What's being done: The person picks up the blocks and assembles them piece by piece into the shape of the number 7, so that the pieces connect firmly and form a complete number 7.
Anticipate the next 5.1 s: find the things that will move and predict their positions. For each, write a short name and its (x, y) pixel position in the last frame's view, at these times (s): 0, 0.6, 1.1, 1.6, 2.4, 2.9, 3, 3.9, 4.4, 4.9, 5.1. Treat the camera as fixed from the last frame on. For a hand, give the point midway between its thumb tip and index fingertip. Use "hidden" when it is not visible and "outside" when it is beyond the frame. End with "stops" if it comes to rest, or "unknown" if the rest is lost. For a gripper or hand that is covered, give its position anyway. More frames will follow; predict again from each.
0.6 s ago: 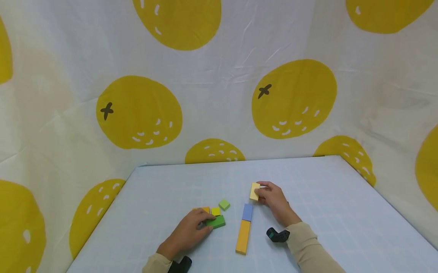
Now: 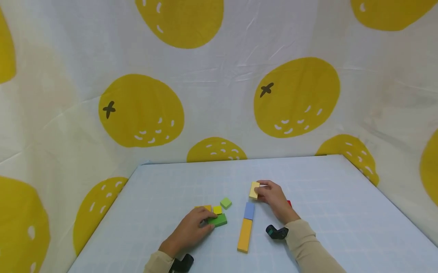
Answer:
right hand: (256, 187) (254, 189) (253, 190) (253, 190) (254, 192) (254, 193) (254, 194) (255, 193) (268, 188) (283, 189) (287, 192)

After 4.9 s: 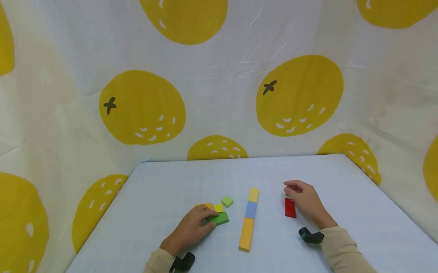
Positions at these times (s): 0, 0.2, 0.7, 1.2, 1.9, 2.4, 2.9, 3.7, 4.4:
red block: (290, 208) (290, 208) (290, 208) (290, 208) (289, 207) (287, 206) (286, 203) (287, 200) (285, 197)
right hand: (285, 188) (289, 191) (291, 202) (290, 206) (288, 205) (286, 203) (284, 198) (286, 195) (285, 192)

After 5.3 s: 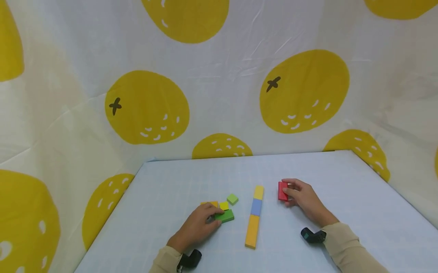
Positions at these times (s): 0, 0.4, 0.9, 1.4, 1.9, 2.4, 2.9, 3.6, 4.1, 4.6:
red block: (283, 191) (280, 189) (277, 186) (271, 182) (267, 180) (264, 178) (263, 178) stops
right hand: (283, 185) (280, 183) (277, 181) (273, 177) (270, 175) (267, 173) (265, 173) (264, 175) stops

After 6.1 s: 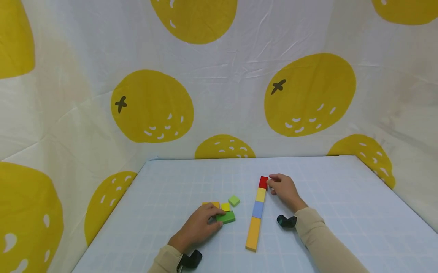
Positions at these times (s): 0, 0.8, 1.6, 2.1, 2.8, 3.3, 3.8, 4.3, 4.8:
long green block: (225, 218) (224, 217) (223, 215) (227, 210) (238, 195) (241, 183) (242, 180) (241, 179) (242, 175)
left hand: (224, 222) (222, 219) (222, 217) (226, 213) (238, 197) (241, 185) (241, 183) (241, 181) (242, 177)
right hand: (269, 181) (269, 194) (262, 203) (260, 203) (259, 205) (257, 209) stops

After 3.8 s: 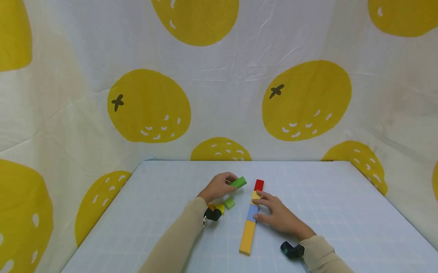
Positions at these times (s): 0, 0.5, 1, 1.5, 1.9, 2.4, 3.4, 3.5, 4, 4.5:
long green block: (238, 183) (237, 181) (238, 177) (244, 174) (246, 173) (251, 174) (254, 176) stops
left hand: (238, 186) (237, 184) (239, 179) (244, 175) (246, 174) (250, 175) (254, 176) stops

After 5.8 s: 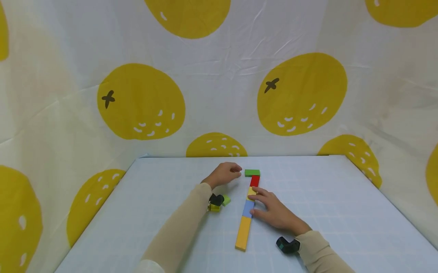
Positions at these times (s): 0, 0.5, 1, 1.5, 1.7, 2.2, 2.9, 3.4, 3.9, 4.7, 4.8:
orange block: (200, 205) (200, 205) (200, 205) (200, 205) (200, 205) (200, 205) (200, 205) (201, 206) (201, 202) (210, 190) (211, 190)
left hand: (241, 174) (231, 178) (223, 189) (214, 195) (210, 195) (205, 202) (201, 206) (203, 208) (202, 204) (210, 192) (212, 191)

